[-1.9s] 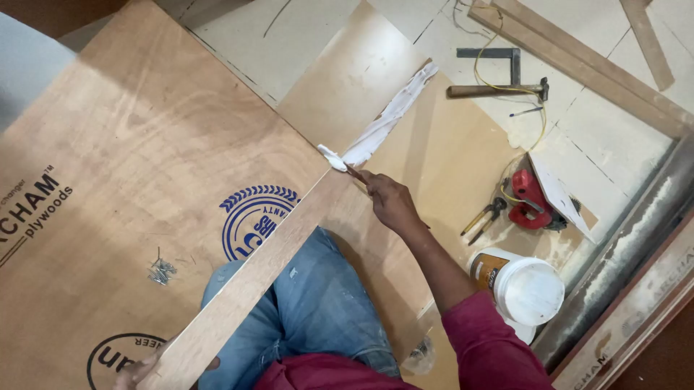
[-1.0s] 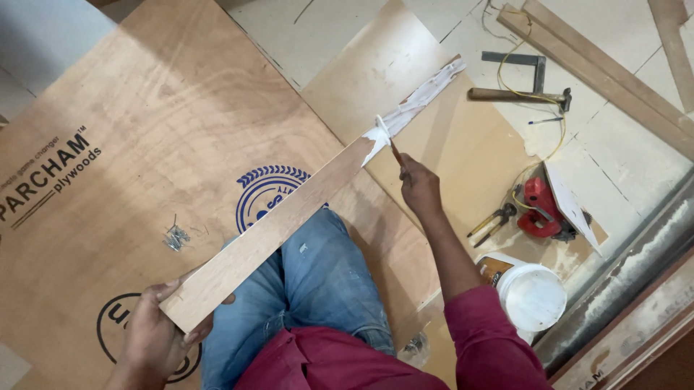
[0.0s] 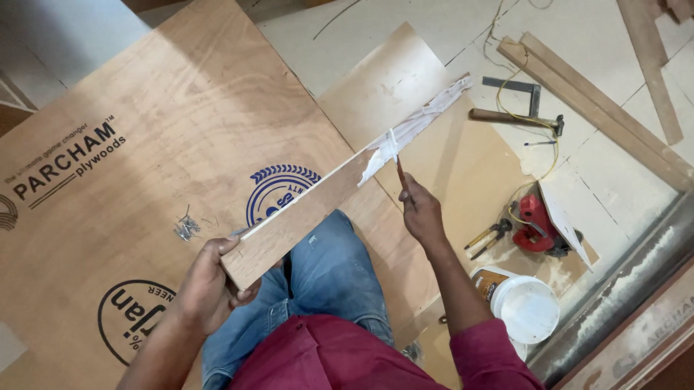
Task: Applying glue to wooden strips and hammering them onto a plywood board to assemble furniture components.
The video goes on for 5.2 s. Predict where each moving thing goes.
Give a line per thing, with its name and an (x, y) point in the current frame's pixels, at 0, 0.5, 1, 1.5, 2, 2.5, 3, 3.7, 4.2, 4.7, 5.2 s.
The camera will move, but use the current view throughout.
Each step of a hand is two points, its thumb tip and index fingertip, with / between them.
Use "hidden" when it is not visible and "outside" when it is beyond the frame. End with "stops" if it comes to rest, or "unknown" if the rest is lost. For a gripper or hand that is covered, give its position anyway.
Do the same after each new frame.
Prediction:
long plywood strip: (358, 171) (343, 178) (327, 163) (334, 162) (336, 162) (333, 165) (335, 168) (346, 171) (350, 196) (334, 209) (235, 159)
glue spreader stick: (399, 165) (350, 195) (373, 164) (288, 229) (320, 225) (407, 153) (331, 208) (490, 242) (574, 252) stops
left hand: (229, 239)/(271, 241) (247, 228)/(282, 238) (251, 199)/(283, 206) (271, 192)/(293, 205) (264, 195)/(292, 205) (259, 194)/(290, 204) (265, 198)/(295, 209) (259, 211)/(291, 219) (237, 264)/(252, 274) (206, 326)/(197, 265) (70, 257)/(34, 227)
right hand: (406, 193)/(404, 172) (356, 233)/(351, 204) (378, 193)/(375, 173) (317, 273)/(299, 241) (341, 265)/(328, 234) (415, 171)/(412, 156) (353, 243)/(341, 218) (497, 280)/(491, 272) (548, 294)/(560, 285) (425, 174)/(401, 146) (329, 137)/(317, 109)

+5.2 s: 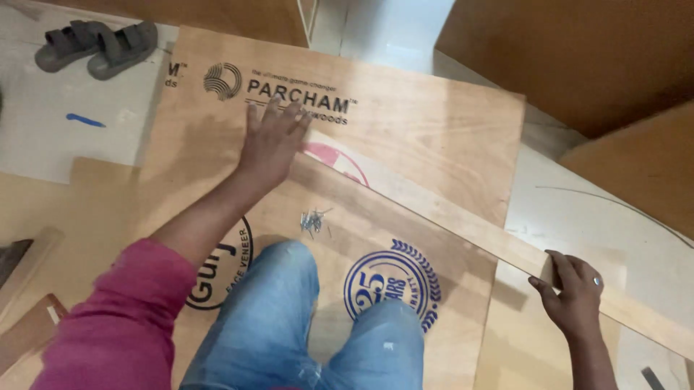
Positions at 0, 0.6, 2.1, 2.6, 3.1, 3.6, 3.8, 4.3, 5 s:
long plywood strip: (466, 225) (407, 109) (365, 94) hidden hidden hidden hidden hidden (381, 22)
wooden-handled hammer: outside outside outside outside outside outside outside outside (314, 21)
left hand: (301, 155)/(314, 120) (303, 125)/(294, 102) (308, 128)/(299, 111) (290, 168)/(288, 149) unknown
right hand: (528, 279)/(546, 254) (409, 96)/(419, 72) (396, 85)/(407, 53) outside outside outside outside outside (335, 70)/(351, 62)

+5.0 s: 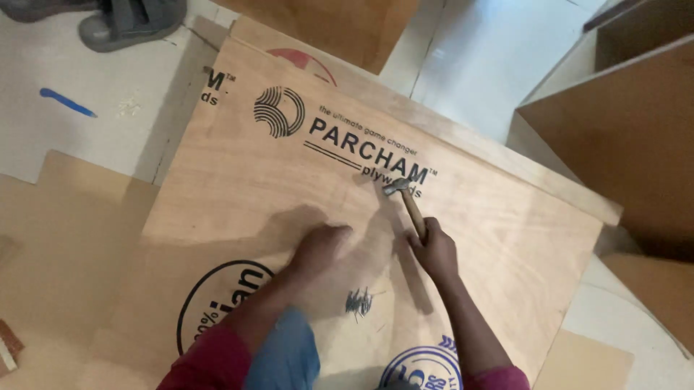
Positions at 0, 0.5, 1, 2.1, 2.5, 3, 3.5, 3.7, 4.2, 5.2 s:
long plywood strip: (428, 119) (428, 119) (428, 119) (423, 123) (405, 112) (381, 93) (355, 75) (335, 60) (178, 58) (178, 58)
wooden-handled hammer: (413, 211) (365, 169) (307, 145) (308, 153) (308, 153) (308, 153) (308, 153) (308, 153) (315, 153) (310, 163)
left hand: (330, 237)/(338, 227) (162, 149)/(159, 153) (171, 152)/(170, 164) (192, 51)/(197, 51) (253, 46)/(241, 49) (247, 43)/(232, 39) (252, 54)/(244, 41) (251, 52)/(244, 39) (223, 62)/(220, 60) (220, 71)/(212, 68)
right hand: (405, 236)/(422, 229) (349, 182)/(364, 171) (289, 151)/(295, 138) (330, 92)/(342, 79) (326, 94)/(344, 82) (331, 98)/(342, 75) (331, 104)/(342, 78) (332, 105)/(343, 78) (327, 165)/(326, 148) (343, 188)/(346, 187)

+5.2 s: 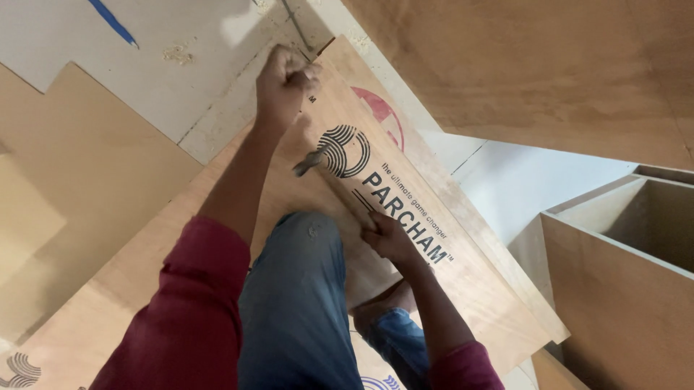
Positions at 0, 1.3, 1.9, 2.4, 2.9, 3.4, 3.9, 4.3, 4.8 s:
wooden-handled hammer: (347, 200) (369, 88) (367, 80) (377, 102) (391, 149) (392, 148) (370, 105) (382, 91) (365, 111)
left hand: (307, 69)/(301, 62) (333, 48)/(334, 48) (333, 47)/(334, 50) (336, 49)/(333, 51) (332, 42)/(336, 40) (338, 38)/(340, 40) (339, 47)/(338, 46) (343, 53)/(342, 46) (340, 54)/(339, 53)
right hand: (364, 236)/(366, 235) (388, 144)/(400, 105) (385, 146)/(399, 108) (390, 152)/(401, 117) (395, 189)/(410, 166) (394, 190)/(410, 165) (385, 164)/(395, 128) (392, 159)/(406, 126) (387, 166)/(395, 131)

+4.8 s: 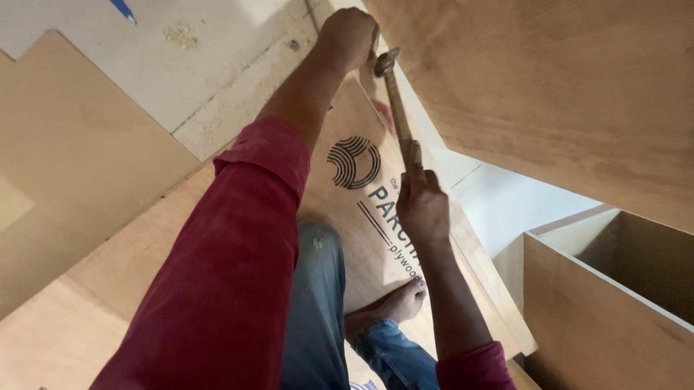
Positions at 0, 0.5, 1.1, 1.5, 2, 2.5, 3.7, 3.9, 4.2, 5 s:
wooden-handled hammer: (400, 121) (418, 111) (398, 124) (399, 121) (407, 131) (463, 203) (486, 313) (481, 303) (478, 301) (411, 198)
left hand: (367, 48)/(366, 47) (371, 47)/(368, 46) (371, 49)/(373, 44) (374, 49)/(368, 29) (373, 50)/(365, 32) (377, 111)/(380, 100) (337, 247)/(339, 245) (340, 247)/(343, 245) (354, 241)/(359, 239) (426, 64)/(427, 59)
right hand: (409, 177)/(423, 144) (411, 180)/(429, 147) (406, 181)/(423, 151) (403, 179)/(418, 148) (400, 180)/(419, 155) (482, 262)/(481, 224) (476, 353)/(495, 331) (472, 344)/(491, 322) (469, 338)/(487, 317) (395, 223)/(394, 221)

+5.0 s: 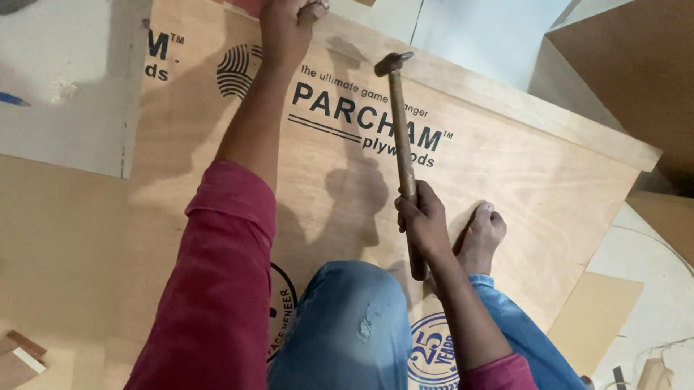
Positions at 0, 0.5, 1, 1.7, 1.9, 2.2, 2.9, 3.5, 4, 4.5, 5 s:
wooden-handled hammer: (403, 157) (377, 124) (380, 83) (381, 145) (382, 141) (375, 113) (360, 99) (418, 78) (351, 99) (362, 84) (414, 63)
left hand: (319, 4)/outside (325, 19)/(324, 14) (318, 13)/(323, 14) (316, 35)/(317, 6) (307, 33)/(294, 13) unknown
right hand: (401, 195)/(401, 191) (377, 161)/(378, 172) (371, 137)/(373, 148) (383, 170)/(386, 176) (385, 169)/(388, 176) (375, 152)/(375, 165) (363, 131)/(370, 142) (372, 136)/(376, 142) (366, 135)/(373, 139) (362, 143)/(374, 153) (374, 139)/(383, 145)

